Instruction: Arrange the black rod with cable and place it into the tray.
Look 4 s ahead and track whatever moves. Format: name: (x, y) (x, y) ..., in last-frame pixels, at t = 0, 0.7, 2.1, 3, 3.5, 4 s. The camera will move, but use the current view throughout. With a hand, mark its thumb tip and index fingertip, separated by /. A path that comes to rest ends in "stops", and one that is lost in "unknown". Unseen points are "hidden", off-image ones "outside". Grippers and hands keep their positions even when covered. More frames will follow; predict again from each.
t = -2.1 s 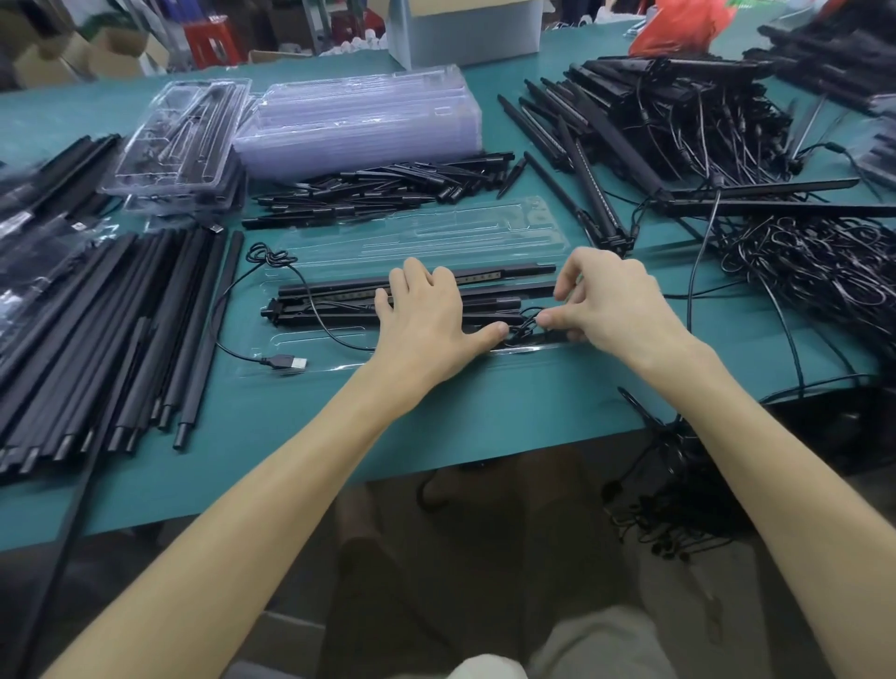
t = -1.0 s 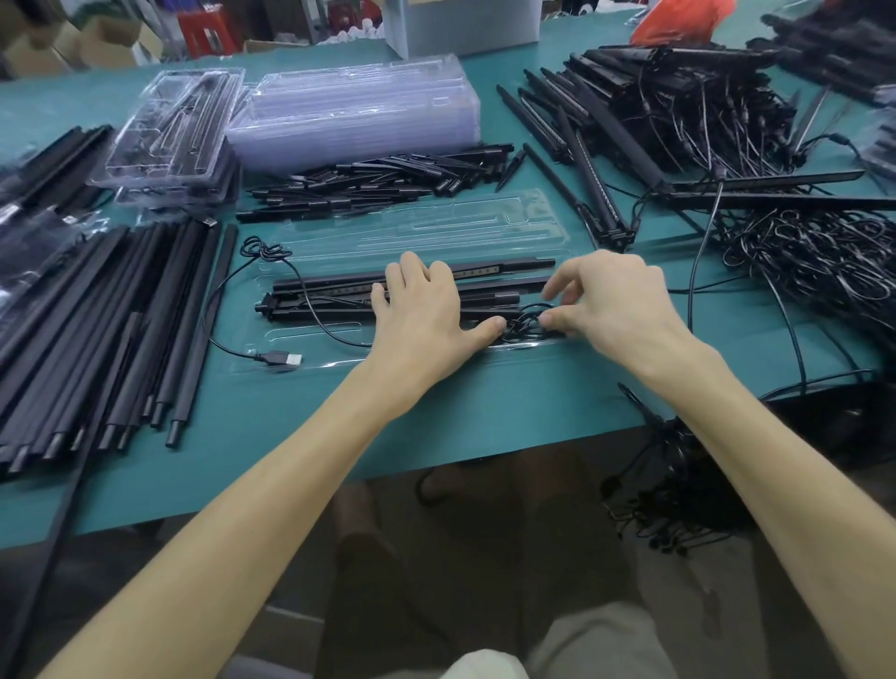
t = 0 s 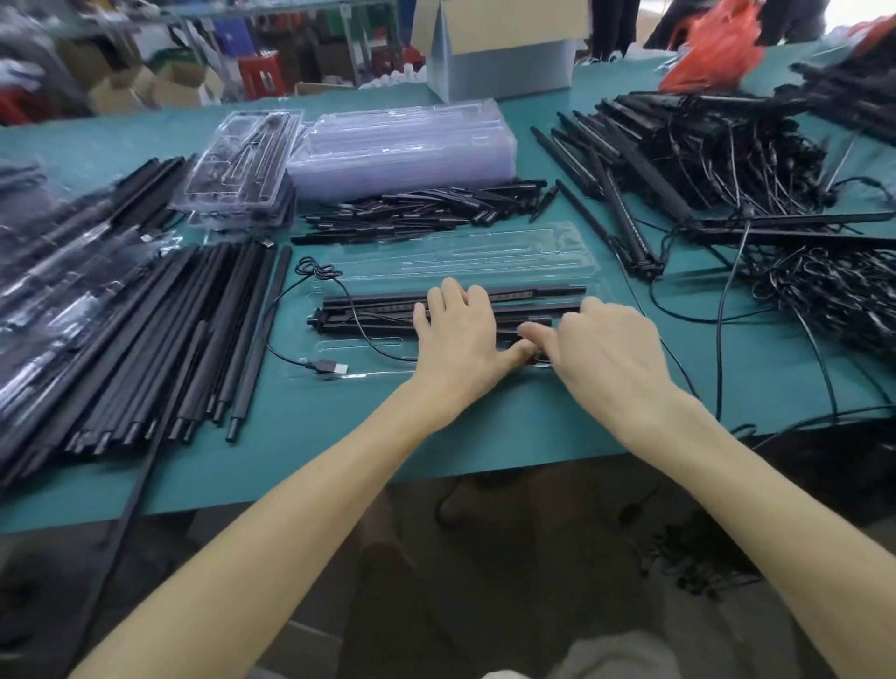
left hand: (531, 338)/(476, 317) (535, 333)/(475, 316) (255, 306)/(279, 293) (254, 351)/(245, 342) (382, 353)/(375, 347) (351, 348)/(332, 344)
right hand: (530, 330)/(550, 334) (583, 371)/(573, 366) (595, 361)/(558, 388) (598, 365)/(559, 387) (602, 363)/(562, 387) (615, 364)/(575, 397)

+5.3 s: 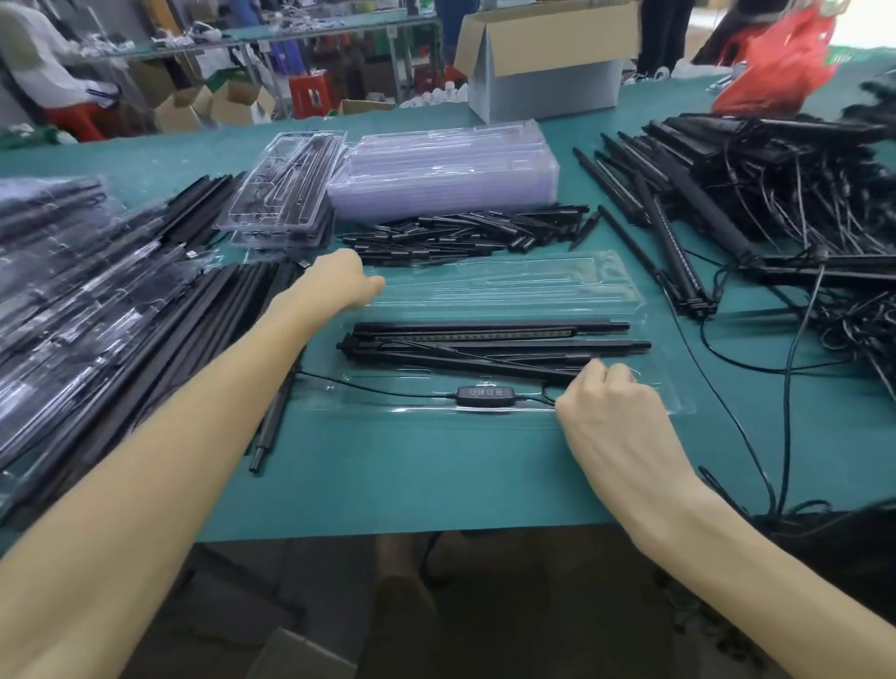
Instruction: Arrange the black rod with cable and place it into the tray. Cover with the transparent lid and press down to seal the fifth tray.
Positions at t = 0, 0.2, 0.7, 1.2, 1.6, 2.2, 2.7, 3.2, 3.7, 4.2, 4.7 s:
clear plastic tray with hinged lid: (494, 330) (493, 330) (488, 322) (488, 315) (490, 335) (498, 360) (488, 362) stops
left hand: (377, 280)/(350, 297) (365, 286)/(354, 285) (351, 278)/(358, 265) (346, 173)/(335, 188) (460, 216)/(444, 260) (559, 345)/(560, 315) (558, 368)/(560, 320) (562, 371)/(564, 317) (559, 373)/(562, 317) (573, 395)/(584, 332) (569, 412)/(582, 335)
right hand: (646, 414)/(596, 433) (640, 409)/(590, 425) (644, 416)/(593, 429) (649, 418)/(593, 430) (646, 422)/(601, 444) (623, 413)/(601, 418) (581, 432)/(618, 398) (653, 404)/(645, 424) (672, 369)/(681, 363) (653, 372)/(669, 398) (651, 376)/(656, 389)

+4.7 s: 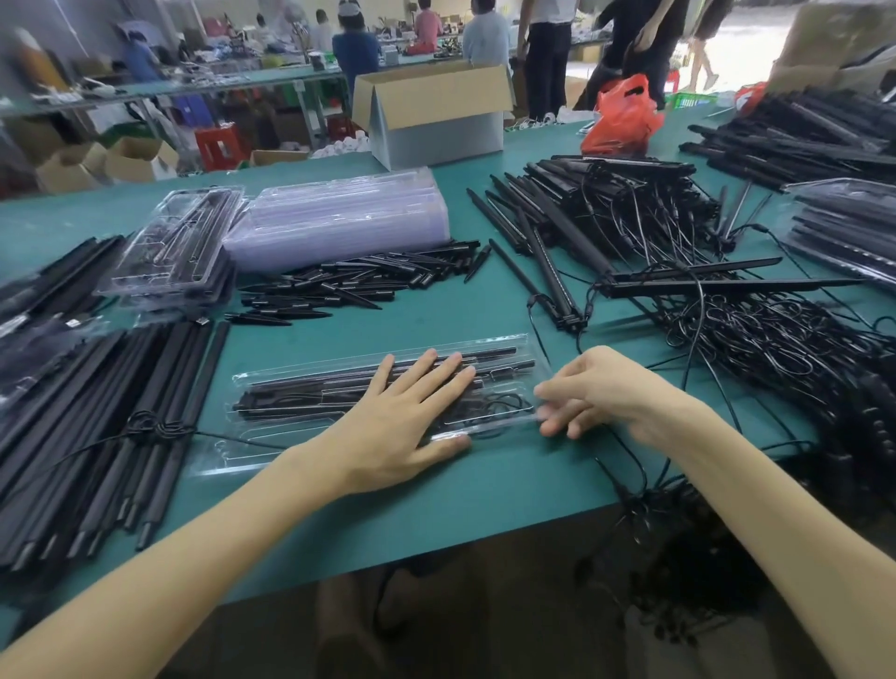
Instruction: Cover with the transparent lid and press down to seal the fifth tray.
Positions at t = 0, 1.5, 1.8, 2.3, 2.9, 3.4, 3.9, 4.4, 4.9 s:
left hand: (465, 437)/(471, 363) (343, 421)/(354, 411) (353, 407)/(363, 410) (360, 403)/(357, 407) (361, 410)/(353, 427) (361, 404)/(353, 424) (360, 394)/(351, 408) (361, 414)/(358, 423) (362, 417)/(360, 424)
right hand: (535, 393)/(542, 404) (533, 398)/(537, 404) (536, 388)/(557, 408) (415, 407)/(400, 402) (423, 409)/(414, 418) (416, 403)/(413, 413) (417, 390)/(413, 398) (413, 424)/(411, 415) (402, 434)/(406, 421)

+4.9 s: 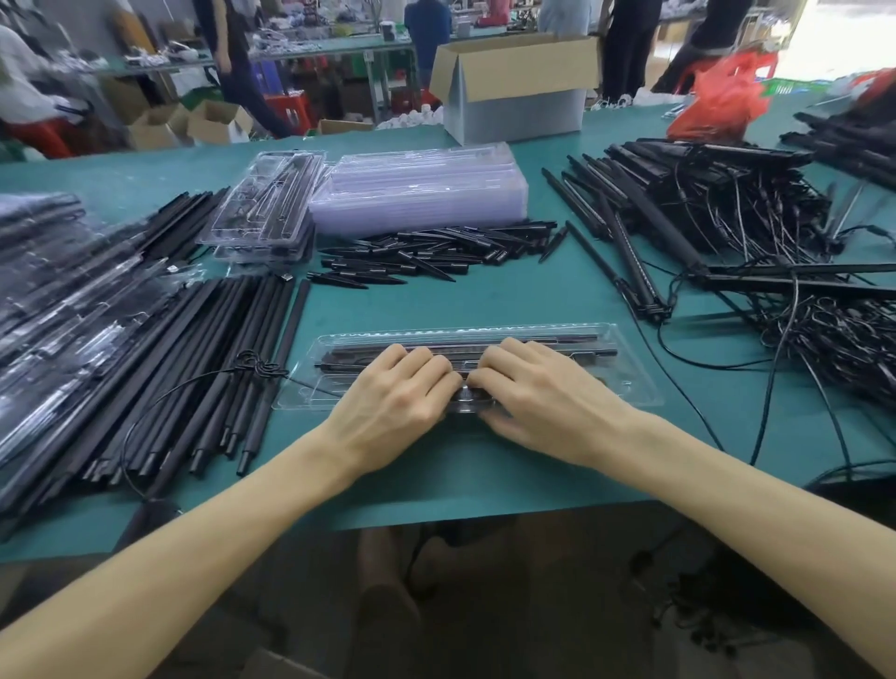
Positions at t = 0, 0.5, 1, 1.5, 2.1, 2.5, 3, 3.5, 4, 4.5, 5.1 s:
clear plastic tray with hinged lid: (466, 367) (477, 358) (486, 357) (489, 355) stops
black folding rod with USB cable: (466, 358) (474, 353) (482, 349) (482, 348) (487, 344) stops
left hand: (446, 379)/(442, 386) (375, 394)/(386, 373) (297, 380)/(300, 340) (295, 453)/(301, 452) (320, 380)/(321, 358) (324, 367)/(312, 374) (316, 360)/(316, 371) (320, 359)/(316, 370) (331, 354)/(317, 373) (324, 350)/(313, 361) (314, 353)/(315, 369)
right hand: (483, 400)/(487, 388) (494, 379)/(494, 380) (507, 381)/(501, 372) (501, 377)/(498, 369) (500, 378)/(496, 368) (504, 378)/(496, 367) (504, 373)/(498, 363) (502, 372)/(497, 358) (502, 369)/(499, 356) (500, 374)/(495, 359) (499, 368)/(502, 365)

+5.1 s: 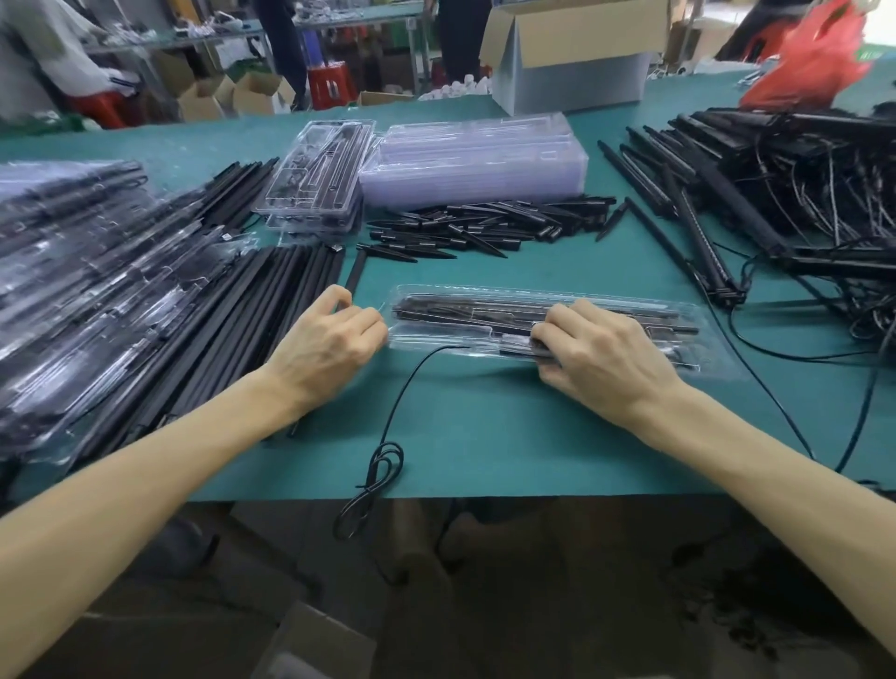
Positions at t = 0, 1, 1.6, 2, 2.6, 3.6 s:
clear plastic tray with hinged lid: (550, 329) (538, 317) (519, 170) (466, 257) (404, 247) (304, 132)
black folding rod with USB cable: (545, 319) (538, 312) (510, 178) (469, 265) (425, 233) (319, 129)
left hand: (366, 324)/(367, 340) (371, 328)/(355, 292) (409, 355)/(426, 392) (425, 216)/(463, 242) (400, 227)/(411, 216) (254, 161)/(251, 154)
right hand: (555, 348)/(558, 344) (559, 328)/(550, 328) (532, 183)/(556, 183) (428, 226)/(454, 232) (414, 204)/(423, 188) (318, 155)/(311, 180)

